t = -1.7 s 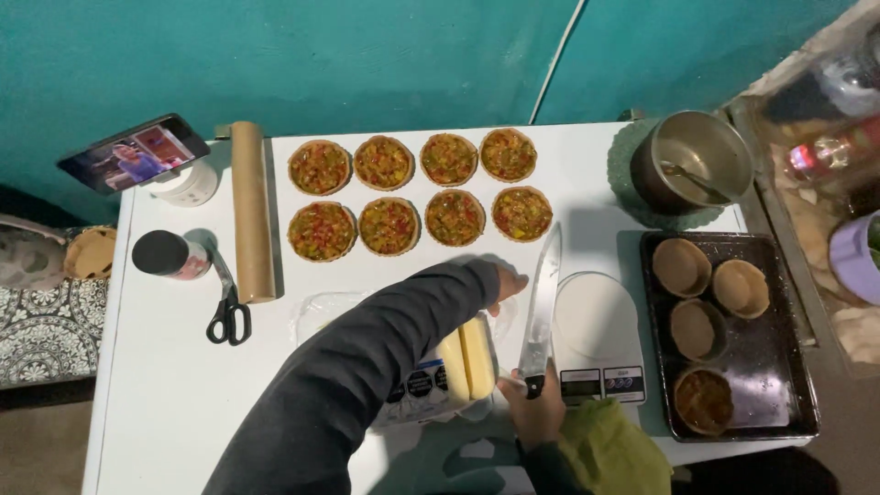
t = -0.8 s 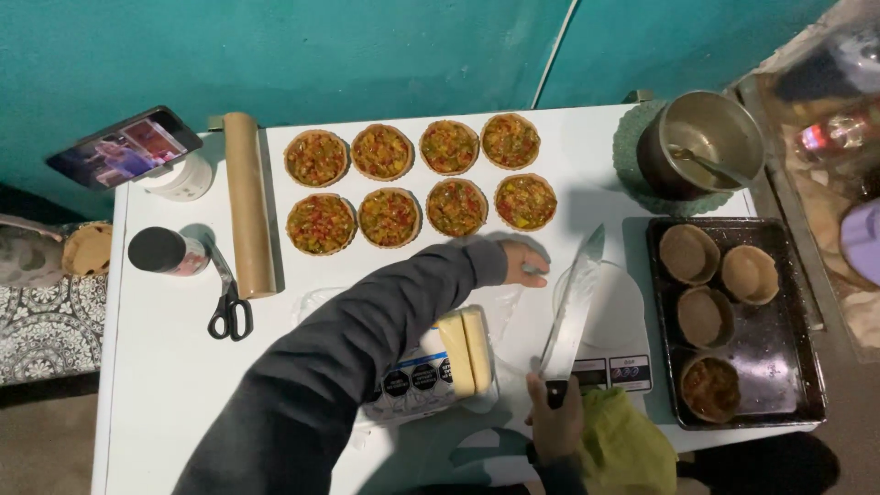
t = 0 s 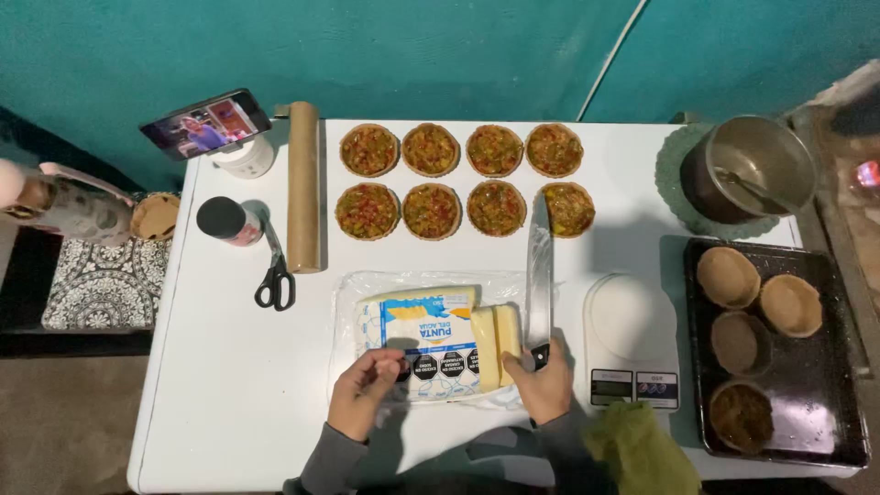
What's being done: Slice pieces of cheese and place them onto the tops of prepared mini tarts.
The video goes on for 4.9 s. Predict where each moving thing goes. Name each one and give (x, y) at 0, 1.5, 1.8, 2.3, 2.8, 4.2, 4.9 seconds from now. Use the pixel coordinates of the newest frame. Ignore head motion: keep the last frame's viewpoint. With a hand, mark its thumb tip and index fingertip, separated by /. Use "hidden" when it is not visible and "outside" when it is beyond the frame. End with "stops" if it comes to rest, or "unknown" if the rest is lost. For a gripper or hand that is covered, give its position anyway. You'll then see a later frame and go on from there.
large kitchen knife with black handle: (540, 296) (543, 278) (545, 272) (550, 277) (543, 266) stops
large cheese block in printed wrapper: (426, 344) (418, 342) (418, 342) (415, 341) (415, 338) stops
thick cheese slab: (509, 341) (509, 341) (509, 341) (509, 341) (509, 341) (527, 372) (476, 361)
left hand: (393, 367)/(398, 356) (396, 393)/(386, 364) (380, 405)/(370, 379) (396, 409)/(389, 387) (409, 406)/(405, 383) (420, 406)/(416, 385) (464, 379)/(470, 356)
right hand: (505, 354)/(529, 344) (577, 317)/(584, 284) (576, 295)/(582, 255) (587, 295)/(583, 253) (571, 293)/(577, 259) (537, 369)/(533, 335) (519, 356)/(506, 328)

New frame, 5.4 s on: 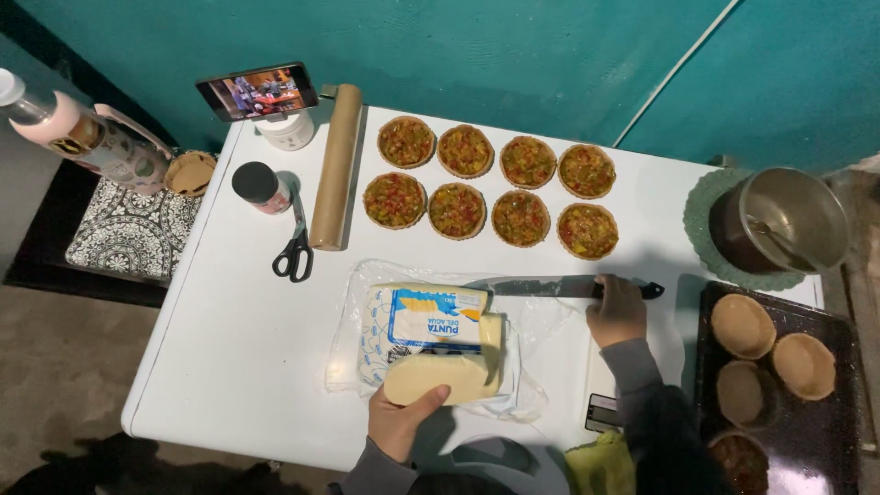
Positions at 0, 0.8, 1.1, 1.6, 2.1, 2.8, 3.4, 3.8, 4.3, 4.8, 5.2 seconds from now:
large kitchen knife with black handle: (564, 286) (586, 281) (600, 274) (552, 347) (573, 350) (606, 371) (547, 363) (519, 359) (444, 314) (470, 356) (464, 380)
large cheese block in printed wrapper: (429, 330) (429, 330) (429, 330) (429, 330) (429, 330) (411, 342) (278, 360) (259, 357) stops
clear plastic wrap sheet: (437, 325) (437, 325) (437, 325) (437, 325) (435, 338) (423, 337) (296, 357) (267, 352) stops
thick cheese slab: (435, 380) (390, 380) (385, 378) (446, 371) (511, 389) (536, 411) (484, 409) (458, 398) (378, 375) (371, 344) (377, 344)
left hand: (442, 391)/(430, 365) (382, 387)/(375, 375) (373, 388)/(370, 376) (432, 376)/(434, 361) (373, 366)/(372, 349) (315, 334)/(325, 340) (165, 345)/(152, 343) (409, 432)/(391, 358) (387, 396)/(369, 372) (375, 367)/(357, 345) (380, 362)/(366, 340)
right hand: (595, 301)/(598, 278) (621, 293)/(625, 259) (632, 310)/(645, 281) (517, 374)/(507, 358) (543, 389)/(537, 384) (566, 414)/(561, 403) (513, 407)/(510, 401) (486, 397)/(487, 387) (435, 374)/(442, 354) (493, 408)/(491, 388) (499, 427)/(502, 399)

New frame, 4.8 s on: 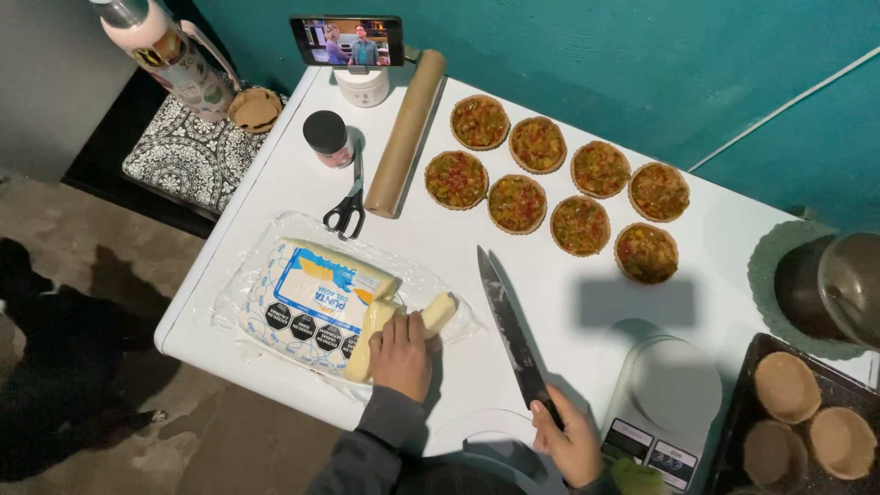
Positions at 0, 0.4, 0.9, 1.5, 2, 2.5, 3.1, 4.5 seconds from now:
large kitchen knife with black handle: (520, 351) (509, 371) (512, 378) (534, 367) (516, 370) (505, 366) (502, 358) (495, 358)
thick cheese slab: (432, 318) (440, 320) (428, 349) (443, 330) (450, 320) stops
left hand: (427, 340)/(415, 315) (436, 337)/(428, 312) (436, 364)/(409, 339) (443, 344)/(426, 323) (454, 332)/(436, 296) (455, 331)/(431, 296) (451, 333)/(440, 298) (445, 328)/(433, 296)
right hand: (534, 405)/(532, 385) (535, 424)/(541, 398) (538, 429)/(538, 393) (551, 423)/(557, 388) (544, 432)/(539, 392) (542, 427)/(528, 388) (538, 420)/(524, 378) (540, 424)/(514, 377)

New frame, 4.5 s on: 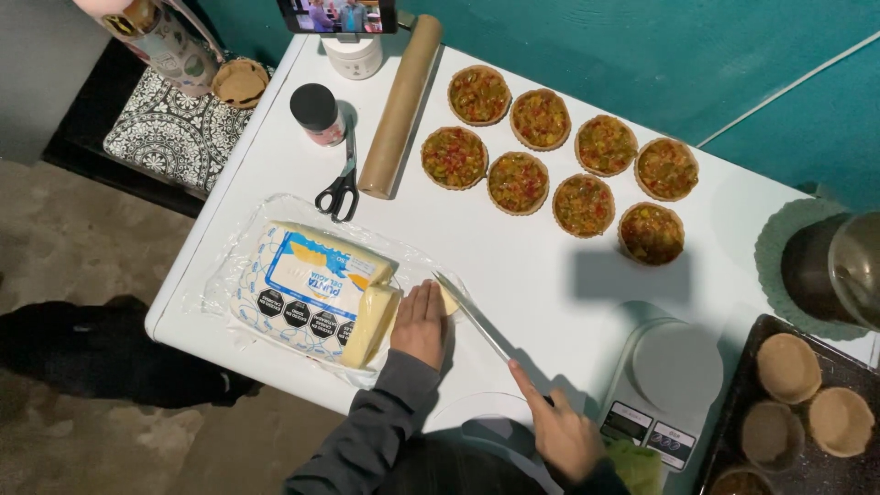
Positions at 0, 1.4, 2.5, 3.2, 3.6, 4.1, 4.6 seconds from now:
large kitchen knife with black handle: (495, 344) (514, 335) (538, 358) (530, 365) (509, 366) (511, 363) (508, 351)
small rounded cheese slice: hidden hidden (467, 301) (442, 283) (407, 262) (405, 274) (405, 274)
left hand: (443, 315)/(430, 283) (452, 317)/(433, 281) (460, 303)/(461, 293) (438, 292)/(437, 275) (412, 280)/(414, 260) (433, 334)/(411, 294) (434, 325)/(418, 289)
right hand: (541, 409)/(515, 364) (546, 390)/(544, 345) (569, 425)/(558, 377) (553, 426)/(550, 375) (540, 419)/(536, 372) stops

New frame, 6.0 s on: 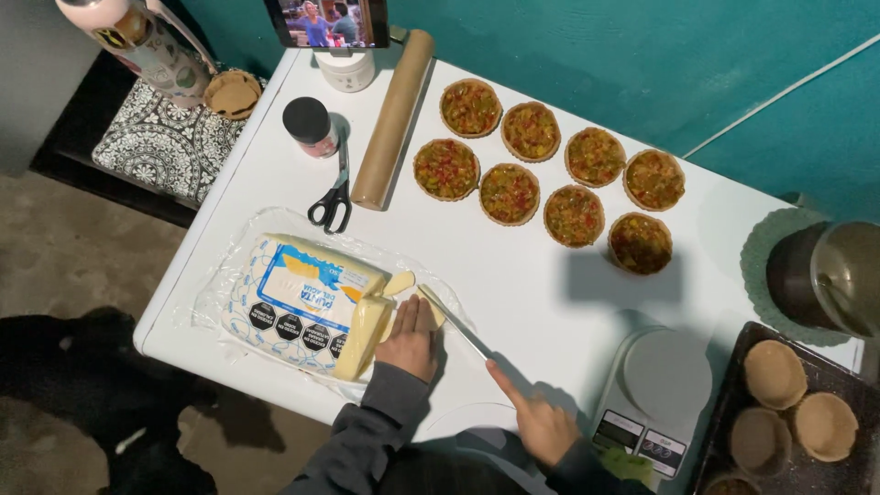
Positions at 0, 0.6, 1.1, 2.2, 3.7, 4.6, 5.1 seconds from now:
large kitchen knife with black handle: (476, 344) (509, 333) (499, 370) (509, 358) (504, 344) stops
small rounded cheese slice: (399, 283) (399, 283) (399, 283) (399, 283) (399, 283) (477, 192) (504, 179)
small cheese slice: (430, 296) (464, 269) (444, 308) (435, 320) (510, 193) stops
left hand: (430, 334)/(420, 301) (428, 334)/(417, 301) (433, 313)/(451, 308) (438, 329)/(431, 314) (465, 376)/(459, 355) (460, 374)/(459, 360) (459, 372)/(458, 359)
right hand: (526, 410)/(496, 366) (536, 390)/(528, 348) (548, 431)/(522, 386) (522, 400)/(545, 356) (511, 189)/(524, 176) (479, 190)/(475, 187) (508, 170)/(509, 164)

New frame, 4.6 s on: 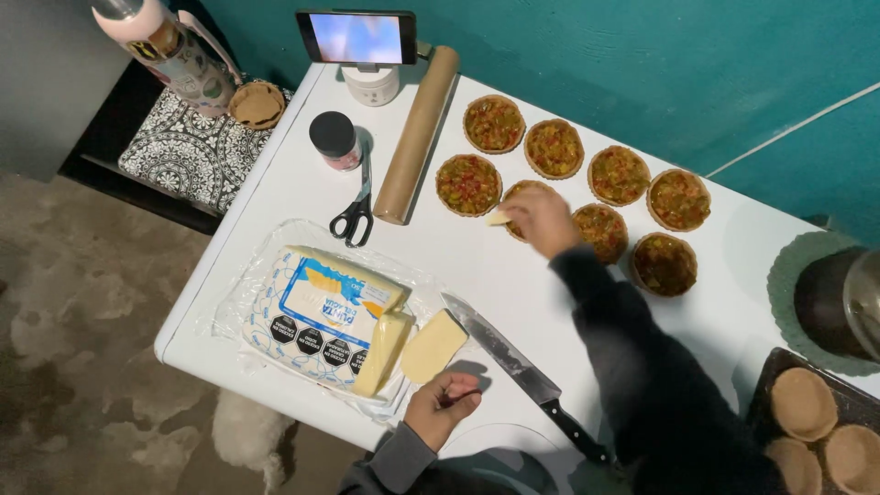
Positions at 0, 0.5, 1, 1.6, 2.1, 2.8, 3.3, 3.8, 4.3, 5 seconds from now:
large kitchen knife with black handle: (523, 371) (523, 371) (523, 371) (527, 373) (505, 372) (501, 376) (498, 370) (490, 369) (498, 372) (509, 391)
small rounded cheese slice: (499, 216) (526, 204) (533, 207) stops
left hand: (476, 401)/(475, 386) (475, 398)/(474, 384) (467, 393)/(469, 379) (444, 369)/(448, 343) (455, 366)/(445, 338) (454, 363)/(443, 336) (453, 362)/(444, 336) (453, 365)/(444, 338) (452, 366)/(446, 339) (447, 340)/(466, 328)
right hand: (502, 215)/(499, 212) (532, 196)/(532, 190) (551, 266)/(556, 248) (550, 421)/(563, 381) (537, 432)/(527, 389) (540, 434)/(523, 391) (535, 433)/(523, 387) (525, 425)/(511, 382) (536, 419)/(526, 376) (559, 446)/(534, 402)

